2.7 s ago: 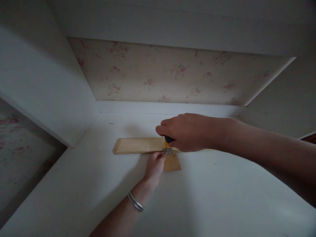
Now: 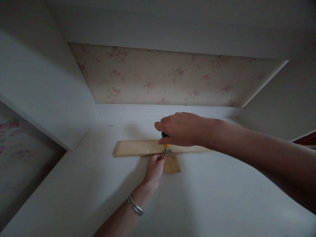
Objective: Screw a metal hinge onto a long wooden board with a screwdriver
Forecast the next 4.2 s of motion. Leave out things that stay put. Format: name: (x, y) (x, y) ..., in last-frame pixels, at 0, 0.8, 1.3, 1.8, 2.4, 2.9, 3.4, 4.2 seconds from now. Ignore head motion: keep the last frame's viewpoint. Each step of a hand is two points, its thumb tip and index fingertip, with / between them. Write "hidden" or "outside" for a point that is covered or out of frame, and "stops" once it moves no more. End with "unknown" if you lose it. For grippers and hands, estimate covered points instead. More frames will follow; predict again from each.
yellow and black screwdriver: (165, 141) (166, 143) (166, 144) (166, 140) (164, 145) (165, 144) (166, 144) (168, 147)
left hand: (167, 157)/(166, 160) (166, 158)/(167, 160) (165, 158)/(167, 159) (166, 158)/(167, 161) (166, 160)/(168, 161) (167, 163)/(168, 163) stops
right hand: (165, 142)/(161, 133) (167, 144)/(161, 136) (161, 142)/(163, 133) (162, 146)/(157, 132) (160, 144)/(164, 131) (161, 145)/(163, 129) (164, 146)/(165, 131) (160, 142)/(169, 131)

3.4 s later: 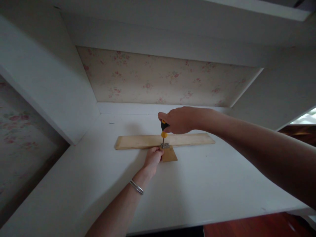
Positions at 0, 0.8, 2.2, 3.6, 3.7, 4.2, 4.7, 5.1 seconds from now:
yellow and black screwdriver: (164, 131) (166, 133) (166, 133) (169, 129) (168, 128) (173, 131) (174, 134) (179, 132)
right hand: (163, 131)/(163, 121) (160, 128)/(167, 121) (165, 134)/(169, 124) (163, 118)/(174, 115) (164, 117)/(176, 113) (174, 121)/(181, 121) (176, 127)/(180, 126) (182, 125)/(186, 124)

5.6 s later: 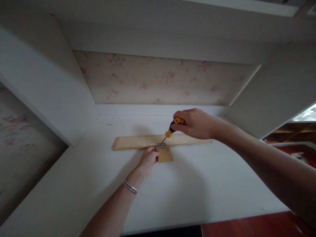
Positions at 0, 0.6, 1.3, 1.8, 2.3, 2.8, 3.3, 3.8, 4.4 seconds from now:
yellow and black screwdriver: (170, 132) (165, 133) (166, 134) (160, 136) (161, 137) (161, 135) stops
right hand: (173, 125)/(178, 125) (167, 127)/(173, 126) (167, 127)/(172, 127) (157, 133)/(160, 125) (155, 129)/(163, 123) (156, 131)/(161, 123) (155, 130)/(159, 120) (155, 128)/(163, 120) (154, 129)/(162, 120)

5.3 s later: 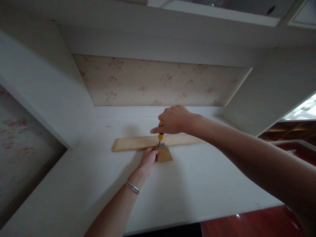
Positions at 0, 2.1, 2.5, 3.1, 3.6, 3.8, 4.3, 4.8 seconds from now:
yellow and black screwdriver: (160, 134) (172, 128) (179, 129) (181, 138) (183, 145) (177, 150) (177, 165) (178, 166)
small metal screw: (109, 126) (109, 126) (109, 126) (111, 125) (118, 129) (123, 132) (144, 143) (149, 142)
left hand: (160, 151)/(161, 150) (161, 147)/(161, 151) (140, 144)/(140, 148) (108, 128)/(110, 126) (110, 127)/(111, 127) (120, 130)/(121, 130) (142, 144)/(142, 142) (147, 144)/(148, 143)
right hand: (154, 134)/(161, 122) (169, 115)/(178, 119) (180, 116)/(187, 122) unknown

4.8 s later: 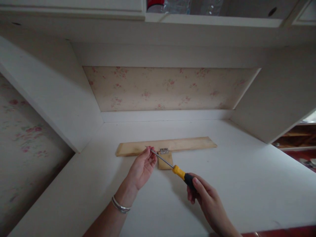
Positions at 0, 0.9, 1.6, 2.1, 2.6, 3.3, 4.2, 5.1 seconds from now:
yellow and black screwdriver: (180, 173) (179, 175) (172, 181) (188, 168) (204, 147) (188, 138) (179, 135) (165, 131)
small metal screw: (148, 147) (147, 148) (148, 144) (160, 134) (166, 146) (163, 152) (160, 150) hidden
left hand: (149, 149)/(149, 148) (149, 150)/(149, 149) (151, 148)/(151, 147) (153, 153)/(154, 155) (163, 159)/(164, 162) (162, 159)/(164, 157) stops
right hand: (194, 180)/(184, 176) (192, 182)/(183, 179) (182, 191)/(173, 184) (198, 180)/(194, 173) (215, 140)/(216, 142) (191, 129)/(194, 132) (179, 124)/(184, 127) (163, 128)/(164, 121)

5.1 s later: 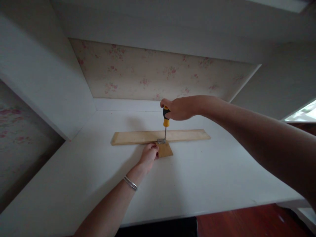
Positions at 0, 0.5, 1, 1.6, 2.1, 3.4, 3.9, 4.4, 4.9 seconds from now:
right hand: (164, 117)/(165, 110) (163, 115)/(168, 107) (164, 114)/(172, 109) (165, 116)/(172, 110) (164, 117)/(168, 109) (160, 118)/(166, 112) (159, 118)/(165, 109) (162, 117)/(168, 111) (161, 119)/(163, 109)

